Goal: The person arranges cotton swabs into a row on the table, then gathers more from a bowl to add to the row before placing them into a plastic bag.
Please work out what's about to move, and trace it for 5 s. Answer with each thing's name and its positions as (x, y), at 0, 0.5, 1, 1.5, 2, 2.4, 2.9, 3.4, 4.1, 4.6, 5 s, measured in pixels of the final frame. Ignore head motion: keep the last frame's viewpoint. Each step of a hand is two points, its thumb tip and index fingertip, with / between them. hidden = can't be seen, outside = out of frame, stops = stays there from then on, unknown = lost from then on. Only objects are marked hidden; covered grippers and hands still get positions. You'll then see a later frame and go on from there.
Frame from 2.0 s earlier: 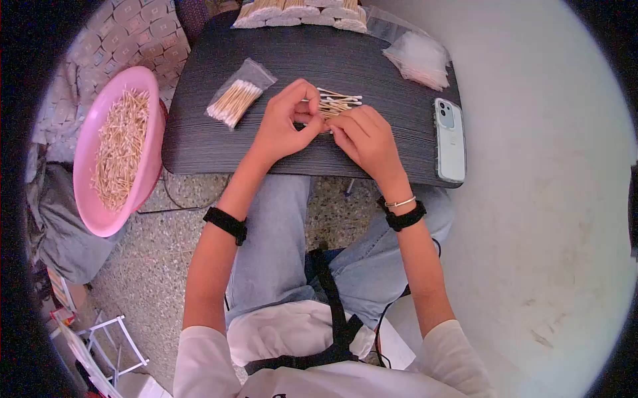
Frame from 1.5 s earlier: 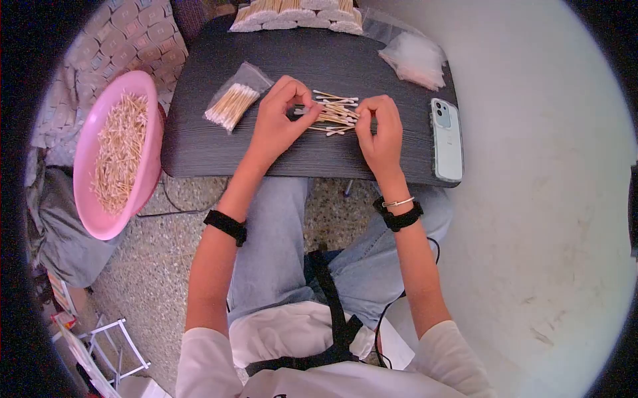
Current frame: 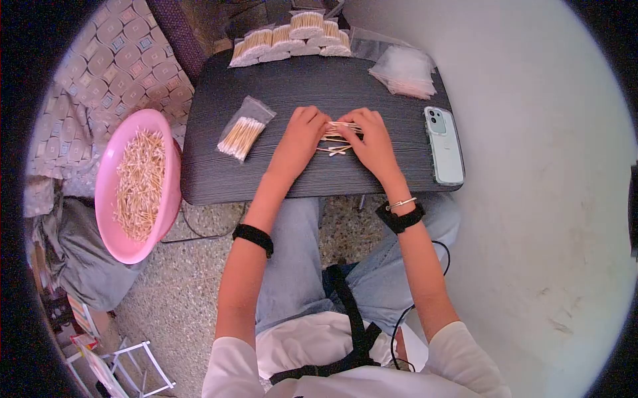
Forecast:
left hand: (328, 129)/(329, 118) (327, 126)/(327, 114) (322, 122)/(321, 119) (325, 128)/(318, 97) (321, 123)/(324, 107) (320, 119)/(321, 106) (334, 131)/(334, 117) (334, 129)/(332, 115) (337, 131)/(337, 108) (339, 132)/(337, 105) (335, 133)/(332, 114)
right hand: (340, 127)/(343, 123) (341, 119)/(346, 121) (336, 124)/(339, 119) (340, 121)/(344, 118) (343, 119)/(346, 116) (349, 115)/(351, 115) (357, 112)/(359, 111) (359, 111)/(359, 109) (359, 110)/(358, 107) (354, 111)/(354, 107) (353, 112)/(351, 107)

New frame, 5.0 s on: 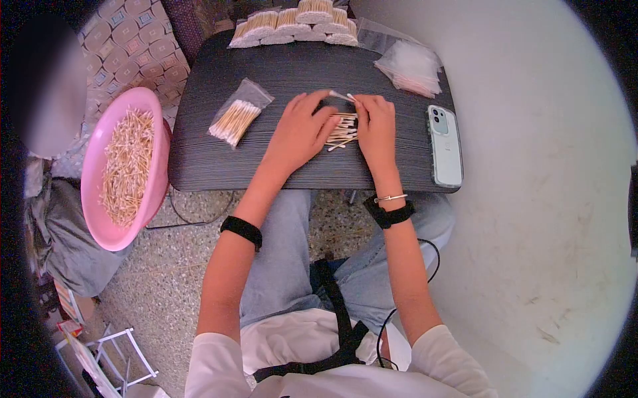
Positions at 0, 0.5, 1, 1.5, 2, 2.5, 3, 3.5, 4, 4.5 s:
row of wooden cotton swabs: (341, 129) (340, 128) (342, 128) (338, 126) (338, 129) (333, 125) (326, 125) stops
left hand: (335, 124)/(334, 103) (333, 120)/(333, 98) (337, 125)/(338, 99) (333, 120)/(331, 100) (333, 123)/(336, 97) (323, 149)/(325, 114) (324, 171)/(326, 137) (324, 167)/(325, 134) (321, 174)/(323, 141) (306, 173)/(308, 142)
right hand: (356, 103)/(354, 98) (360, 107)/(356, 92) (358, 104)/(350, 86) (358, 108)/(353, 93) (333, 107)/(335, 84) (346, 147)/(345, 116) (337, 172)/(336, 143) (343, 162)/(337, 137) (346, 171)/(338, 144) (350, 174)/(336, 148)

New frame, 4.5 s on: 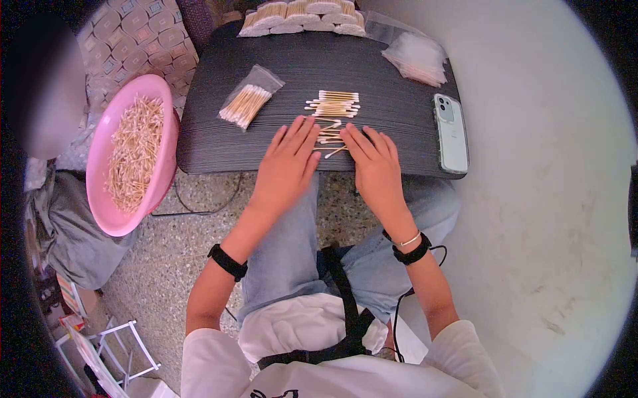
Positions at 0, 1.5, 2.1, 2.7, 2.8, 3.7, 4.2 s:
left hand: (316, 155)/(318, 124) (330, 166)/(334, 134) (335, 159)/(330, 128) (333, 158)/(331, 124) (332, 158)/(330, 123) (334, 158)/(335, 126) (334, 159)/(335, 127)
right hand: (359, 157)/(346, 131) (360, 156)/(347, 130) (354, 147)/(355, 140) (347, 158)/(350, 152) (346, 157)/(348, 151) (351, 135)/(354, 128) (358, 128)/(358, 125)

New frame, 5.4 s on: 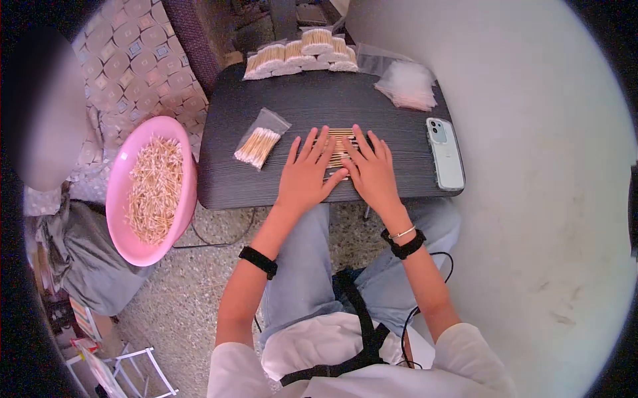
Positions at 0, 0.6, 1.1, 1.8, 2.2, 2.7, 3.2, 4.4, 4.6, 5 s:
left hand: (344, 171)/(332, 137) (339, 165)/(328, 135) (329, 157)/(319, 132) (335, 158)/(317, 126) (323, 151)/(311, 122) (306, 142)/(301, 125) (299, 141)/(299, 126) (322, 155)/(313, 127) (332, 185)/(336, 156) (333, 184)/(331, 150)
right hand: (344, 162)/(346, 141) (346, 161)/(345, 141) (347, 159)/(347, 136) (347, 154)/(359, 127) (338, 194)/(334, 169) (347, 172)/(355, 142) (340, 182)/(349, 146) (355, 162)/(357, 135) (355, 177)/(352, 152) (346, 184)/(346, 157)

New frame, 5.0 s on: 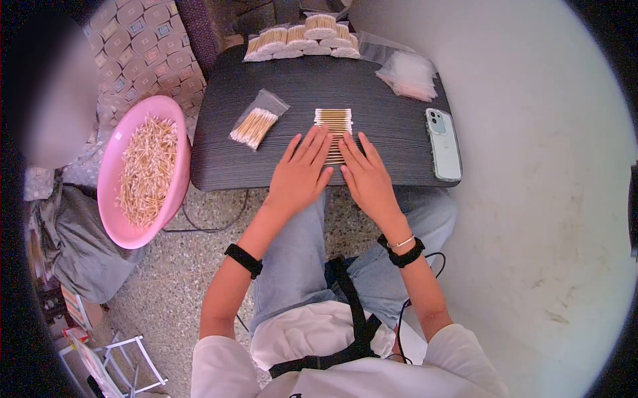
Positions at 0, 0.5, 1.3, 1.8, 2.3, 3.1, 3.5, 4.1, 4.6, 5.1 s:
clear plastic bag of cotton swabs: (258, 120) (258, 120) (258, 120) (258, 120) (258, 120) (258, 120) (258, 120) (258, 120) (261, 114) (268, 159)
small bundle of cotton swabs: hidden hidden (331, 157) (331, 161) (331, 166) (338, 209) (336, 203) (345, 213) (351, 209) (333, 201)
left hand: (329, 167)/(330, 133) (326, 165)/(329, 135) (319, 170)/(327, 151) (321, 165)/(320, 156) (321, 167)/(320, 157) (325, 222)/(331, 206) (327, 207)/(331, 198) (339, 222)/(340, 208) (283, 124)/(261, 108) (294, 174)/(288, 160)
right hand: (343, 168)/(344, 141) (343, 167)/(341, 139) (343, 170)/(337, 148) (338, 165)/(338, 159) (337, 169)/(337, 163) (338, 212)/(328, 217) (337, 214)/(340, 200) (348, 219)/(353, 219) (360, 216)/(364, 218) (343, 209)/(348, 210)

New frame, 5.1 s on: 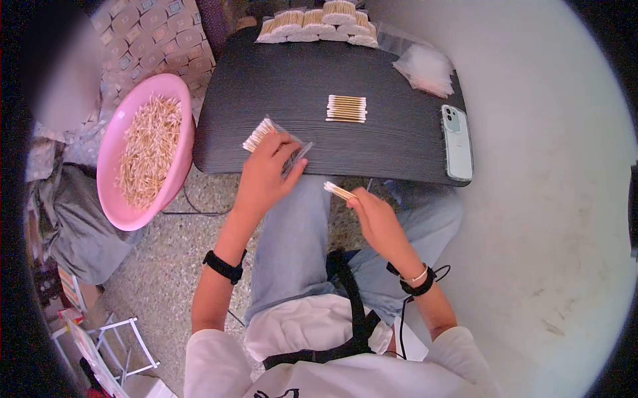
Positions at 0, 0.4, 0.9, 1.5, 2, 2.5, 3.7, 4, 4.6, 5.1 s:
clear plastic bag of cotton swabs: (276, 143) (274, 141) (275, 143) (274, 144) (278, 146) (277, 147) (277, 145) (277, 145) (275, 130) (275, 130)
row of wooden cotton swabs: (347, 108) (347, 108) (347, 108) (347, 108) (347, 108) (347, 108) (347, 108) (347, 108) (346, 109) (351, 133)
small bundle of cotton swabs: (341, 192) (309, 172) (309, 167) (309, 154) hidden hidden hidden hidden hidden hidden
left hand: (303, 160)/(297, 146) (287, 164)/(298, 144) (286, 163)/(300, 143) (293, 149)/(300, 138) (295, 152)/(308, 127) (303, 167)/(306, 136) (304, 148)/(302, 138) (296, 142)/(298, 134) (311, 140)/(312, 110) (340, 150)/(345, 119)
right hand: (351, 200)/(356, 202) (321, 182)/(328, 182) (319, 178)/(329, 180) (315, 162)/(324, 166) (314, 154)/(320, 155) (312, 155)/(317, 145) (318, 149)/(324, 147) (319, 151)/(322, 146) (342, 124)/(355, 92) (354, 146)/(355, 120)

